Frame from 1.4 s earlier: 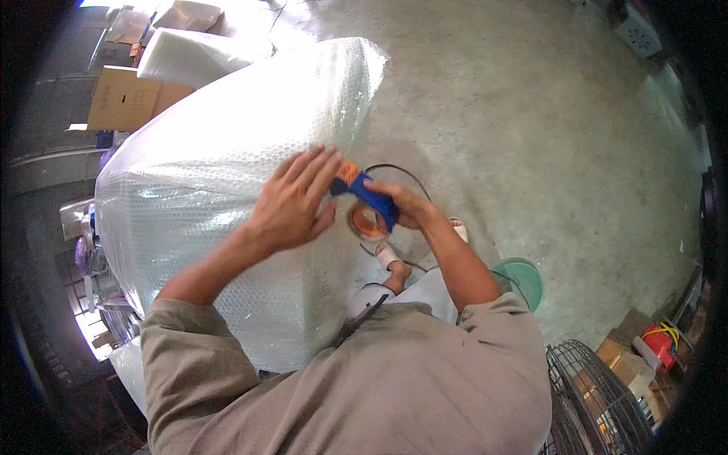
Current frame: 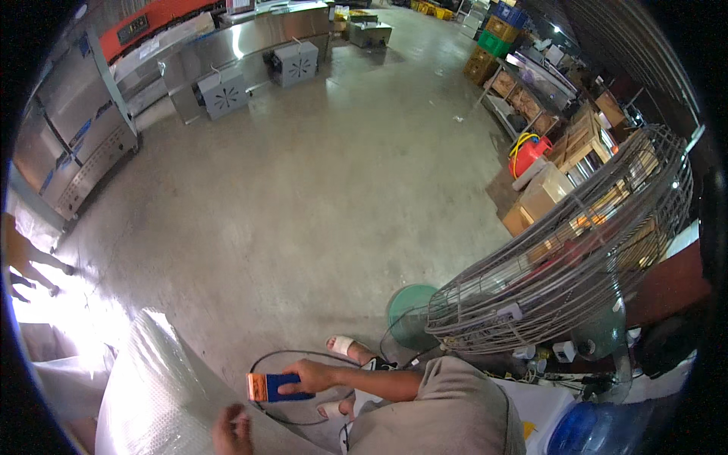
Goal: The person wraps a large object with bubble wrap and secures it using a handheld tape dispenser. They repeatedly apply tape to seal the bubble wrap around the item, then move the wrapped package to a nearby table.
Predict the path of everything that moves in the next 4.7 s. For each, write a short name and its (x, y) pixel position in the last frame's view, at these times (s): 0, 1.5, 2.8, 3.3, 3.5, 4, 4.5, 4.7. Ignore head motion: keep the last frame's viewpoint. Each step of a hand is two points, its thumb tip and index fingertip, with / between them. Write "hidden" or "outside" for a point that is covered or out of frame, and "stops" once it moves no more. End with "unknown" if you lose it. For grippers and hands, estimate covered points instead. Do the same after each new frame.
blue and orange tape dispenser: (276, 387) (274, 430) (259, 418) (257, 386) (286, 362) (238, 325) (242, 298) (207, 300)
bubble wrap sheet covering a large item: (165, 398) (165, 398) (165, 398) (165, 398) (165, 398) (165, 398) (143, 422) (125, 392)
left hand: (250, 416)/(241, 400) (208, 408)/(204, 392) outside (277, 426)/(254, 410) (271, 425)/(251, 409) (225, 366)/(206, 363) (202, 344)/(175, 333) (172, 315)/(170, 320)
right hand: (281, 393)/(283, 383) (264, 423)/(290, 430) (272, 420)/(257, 405) (262, 385)/(265, 371) (278, 363)/(295, 354) (237, 324)/(251, 328) (240, 297)/(251, 303) (211, 296)/(217, 293)

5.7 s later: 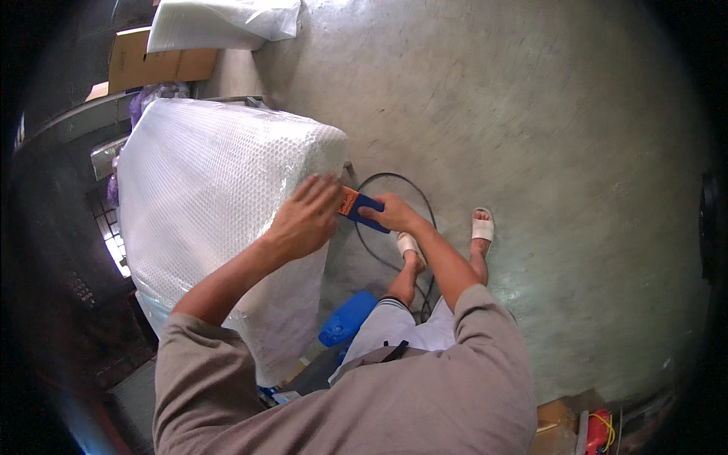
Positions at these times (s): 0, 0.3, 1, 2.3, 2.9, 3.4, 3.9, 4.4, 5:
blue and orange tape dispenser: (362, 208) (363, 210) (389, 271) hidden (346, 298) (312, 279) (349, 277) (381, 251) (346, 209)
bubble wrap sheet covering a large item: (227, 205) (232, 202) (223, 239) (230, 229) (226, 259) (226, 259) (230, 242) (233, 228) (233, 228)
left hand: (323, 217)/(331, 187) (326, 226)/(339, 188) (371, 252)/(372, 242) (314, 270)/(322, 238) (313, 281)/(323, 271) (233, 249)/(223, 236) (312, 294)/(318, 267) (321, 288)/(327, 269) (242, 311)/(227, 290)
right hand: (356, 212)/(367, 214) (358, 212)/(368, 217) (394, 282)/(399, 264) (365, 259)/(384, 247) (352, 313)/(353, 284) (314, 287)/(332, 285) (344, 281)/(360, 285) (380, 245)/(383, 253) (362, 190)/(350, 205)

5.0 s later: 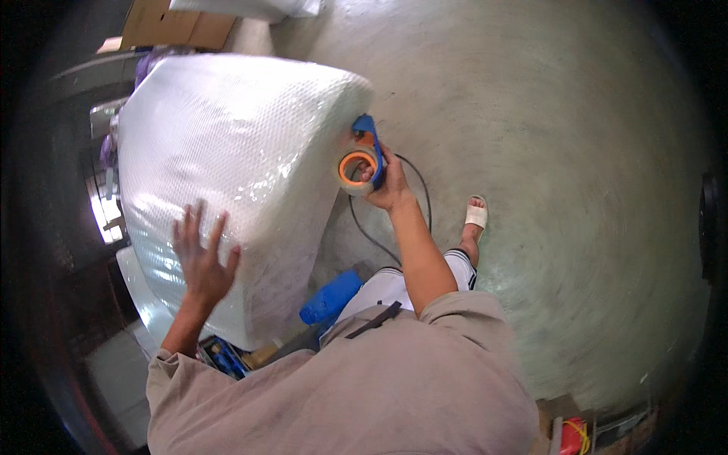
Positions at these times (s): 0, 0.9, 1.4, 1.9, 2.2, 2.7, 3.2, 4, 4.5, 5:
blue and orange tape dispenser: (362, 158) (279, 316) (289, 353) (281, 273) (222, 304) (190, 276) (183, 257) (211, 300) (192, 304) (212, 324)
left hand: (243, 245)/(232, 217) (247, 239)/(229, 210) (273, 265)/(262, 231) (259, 297)/(237, 272) (176, 296)/(190, 281) (163, 250)/(170, 237) (219, 134)/(227, 107) (221, 223)/(214, 180) (224, 234)/(214, 187) (231, 237)/(220, 188)
right hand: (380, 143)/(367, 154) (287, 288)/(278, 310) (271, 334)/(297, 344) (272, 291)/(295, 265) (223, 321)/(231, 300) (186, 294)/(202, 275) (175, 260)/(189, 260) (198, 289)/(212, 296) (189, 286)/(192, 300) (206, 305)/(214, 322)

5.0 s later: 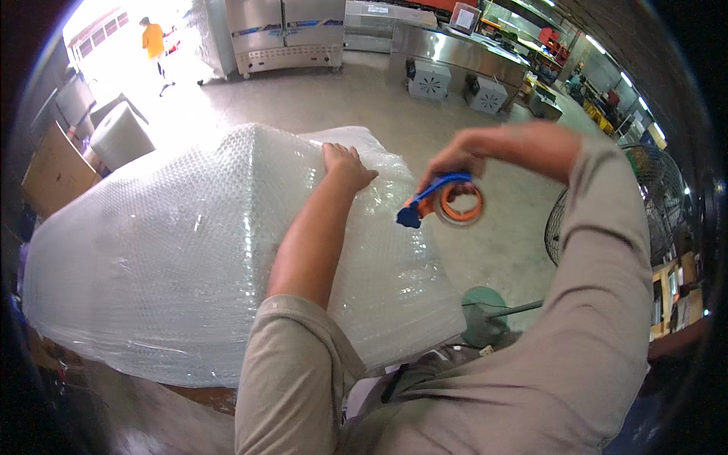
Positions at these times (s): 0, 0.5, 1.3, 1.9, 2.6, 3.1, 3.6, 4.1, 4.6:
blue and orange tape dispenser: (441, 200) (480, 227) (420, 368) (398, 388) (363, 354) (351, 392) (341, 421) (170, 406) (30, 288)
left hand: (376, 174)/(351, 147) (399, 239)/(385, 202) (434, 263)/(430, 259) (350, 385)/(393, 333) (352, 354)/(376, 339) (334, 344)/(356, 338) (319, 424)/(323, 409) (135, 440)/(135, 436) unknown
right hand: (418, 196)/(439, 205) (479, 231)/(496, 230) (438, 390)/(427, 381) (414, 395)/(399, 398) (365, 368)/(361, 367) (349, 393)/(358, 386) (336, 422)/(344, 422) (162, 417)/(169, 405) (33, 310)/(30, 296)

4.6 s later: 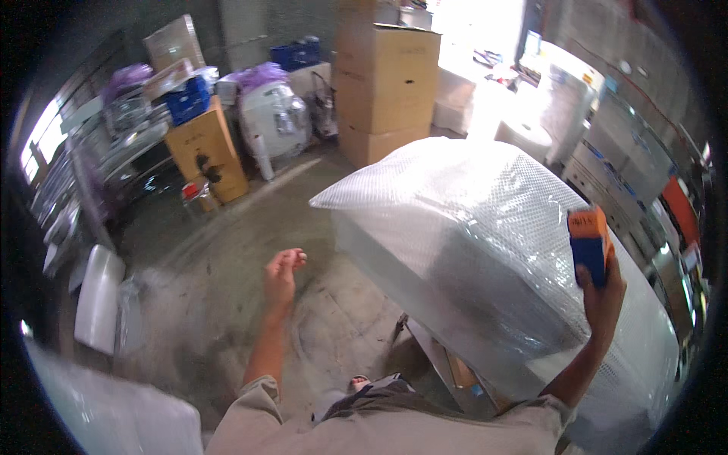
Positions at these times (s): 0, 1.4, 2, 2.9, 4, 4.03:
blue and orange tape dispenser: (589, 243) (563, 215) (563, 215) (497, 129) (335, 174) (335, 174)
bubble wrap sheet covering a large item: (500, 262) (462, 258) (480, 273) (474, 262) stops
left hand: (288, 255)/(300, 257) (433, 139)/(438, 150) (435, 155)/(437, 161) (377, 174)/(393, 180) (342, 165)/(341, 175) (343, 167)/(342, 176)
right hand: (581, 271)/(598, 260) (334, 213)/(326, 219) (338, 228)/(323, 231) (492, 168)/(503, 172) (332, 162)/(329, 183) (333, 162)/(330, 183)

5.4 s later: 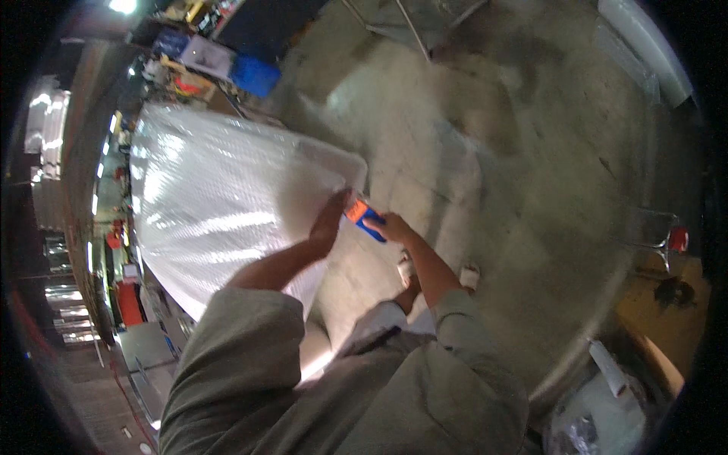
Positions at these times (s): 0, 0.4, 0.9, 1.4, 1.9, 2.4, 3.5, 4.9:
blue and orange tape dispenser: (366, 220) (377, 220) (430, 280) (417, 275) (308, 268) (360, 268) (286, 310) (423, 307)
bubble wrap sheet covering a large item: (233, 199) (236, 204) (236, 214) (236, 214) (248, 235) (244, 225) (251, 247) (247, 241)
left hand: (331, 214)/(348, 196) (333, 224)/(348, 194) (347, 223)/(354, 198) (328, 296)/(325, 271) (301, 304)/(300, 283) (323, 275)/(332, 251) (297, 340)/(286, 325) (310, 334)/(315, 324)
right hand: (364, 221)/(372, 225) (368, 218)/(386, 227) (433, 266)/(426, 279) (414, 279)/(420, 284) (307, 270)/(330, 277) (352, 266)/(368, 272) (284, 314)/(304, 317) (418, 291)/(421, 300)

